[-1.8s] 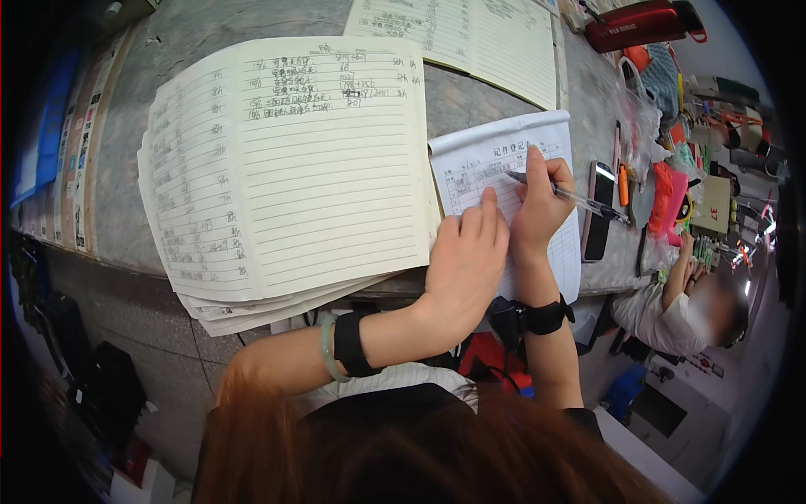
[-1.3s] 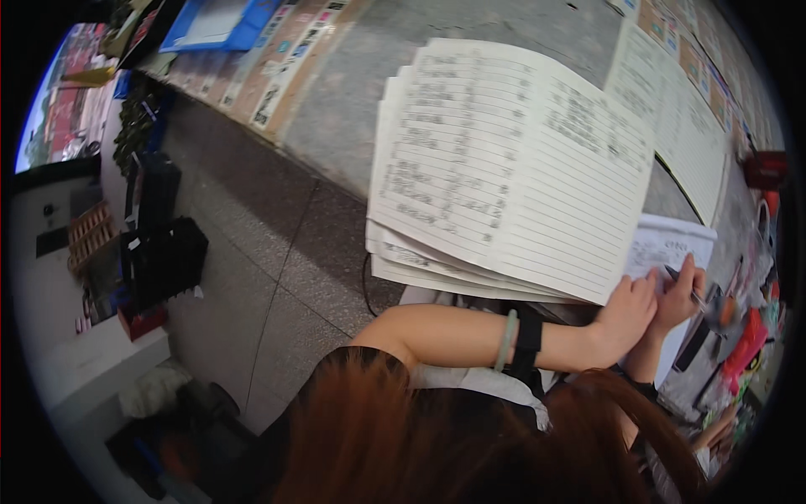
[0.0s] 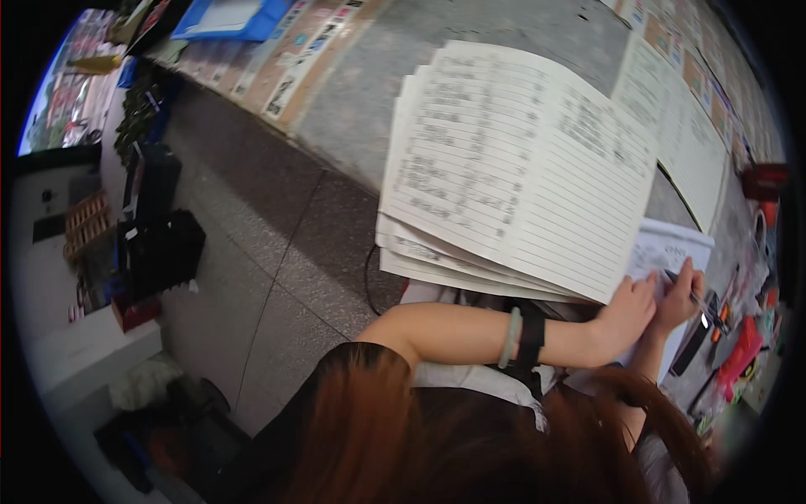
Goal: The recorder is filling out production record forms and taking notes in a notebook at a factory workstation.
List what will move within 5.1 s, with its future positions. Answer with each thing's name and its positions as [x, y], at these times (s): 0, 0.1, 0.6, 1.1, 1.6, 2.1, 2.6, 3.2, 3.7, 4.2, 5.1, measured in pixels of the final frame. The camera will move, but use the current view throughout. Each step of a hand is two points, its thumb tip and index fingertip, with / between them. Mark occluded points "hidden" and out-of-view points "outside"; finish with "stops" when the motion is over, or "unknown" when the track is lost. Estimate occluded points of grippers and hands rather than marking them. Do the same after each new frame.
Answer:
clear ballpoint pen with black grip: [693, 296] [689, 290] [692, 291] [690, 293] [679, 297] [680, 295] [672, 289] [674, 282] [671, 279] [683, 291] [683, 293]
left hand: [635, 313]/[646, 288] [633, 312]/[644, 286] [632, 314]/[645, 285] [634, 312]/[647, 287] [616, 320]/[639, 287] [617, 319]/[639, 286] [611, 320]/[636, 287] [608, 314]/[639, 284] [606, 314]/[635, 284] [616, 318]/[640, 285] [479, 372]/[613, 244]
right hand: [690, 259]/[679, 284] [687, 256]/[677, 280] [688, 255]/[678, 277] [683, 254]/[674, 277] [673, 257]/[665, 278] [672, 254]/[665, 275] [668, 252]/[660, 272] [667, 244]/[658, 258] [666, 244]/[656, 260] [675, 248]/[667, 269] [676, 250]/[666, 269]

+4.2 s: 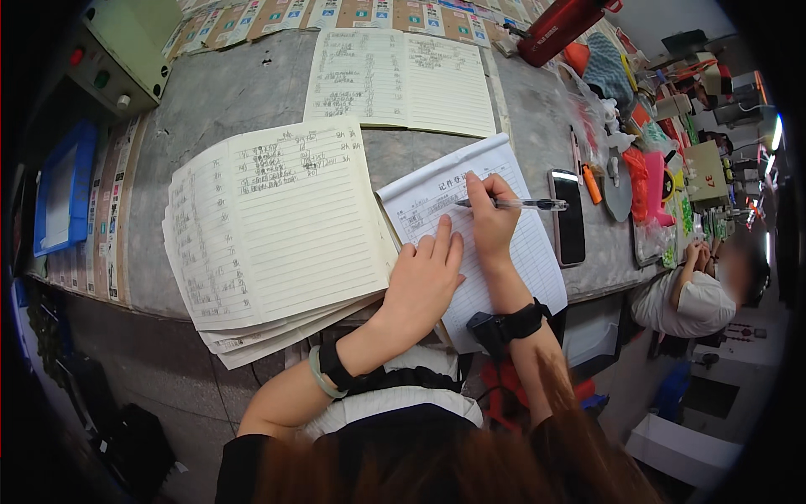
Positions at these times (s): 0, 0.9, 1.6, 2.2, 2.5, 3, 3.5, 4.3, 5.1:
clear ballpoint pen with black grip: [510, 204] [512, 204] [509, 203] [506, 202] [507, 199] [483, 174] [515, 185] [494, 175] hidden
left hand: [458, 278]/[455, 235] [147, 409]/[160, 321] [270, 422]/[322, 394] [325, 459]/[373, 455] [351, 466]/[389, 468] [458, 473]/[455, 485] [366, 359]/[385, 306] [277, 217]/[265, 178] unknown

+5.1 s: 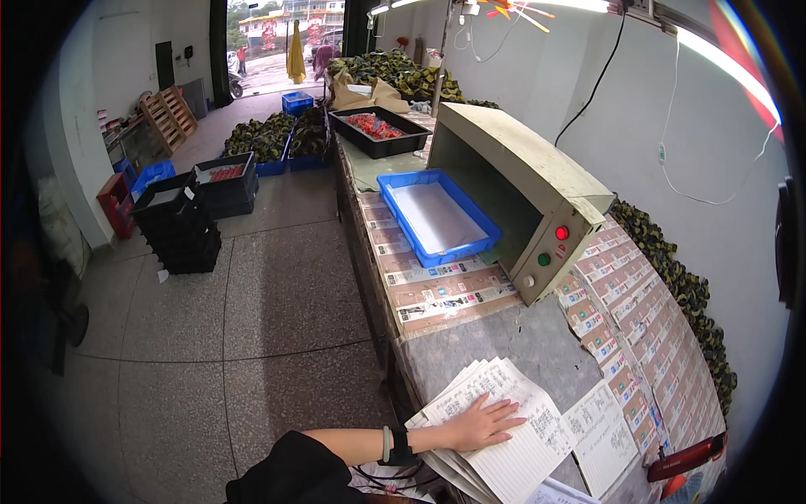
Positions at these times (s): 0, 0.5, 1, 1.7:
right hand: outside outside/[575, 503] outside outside

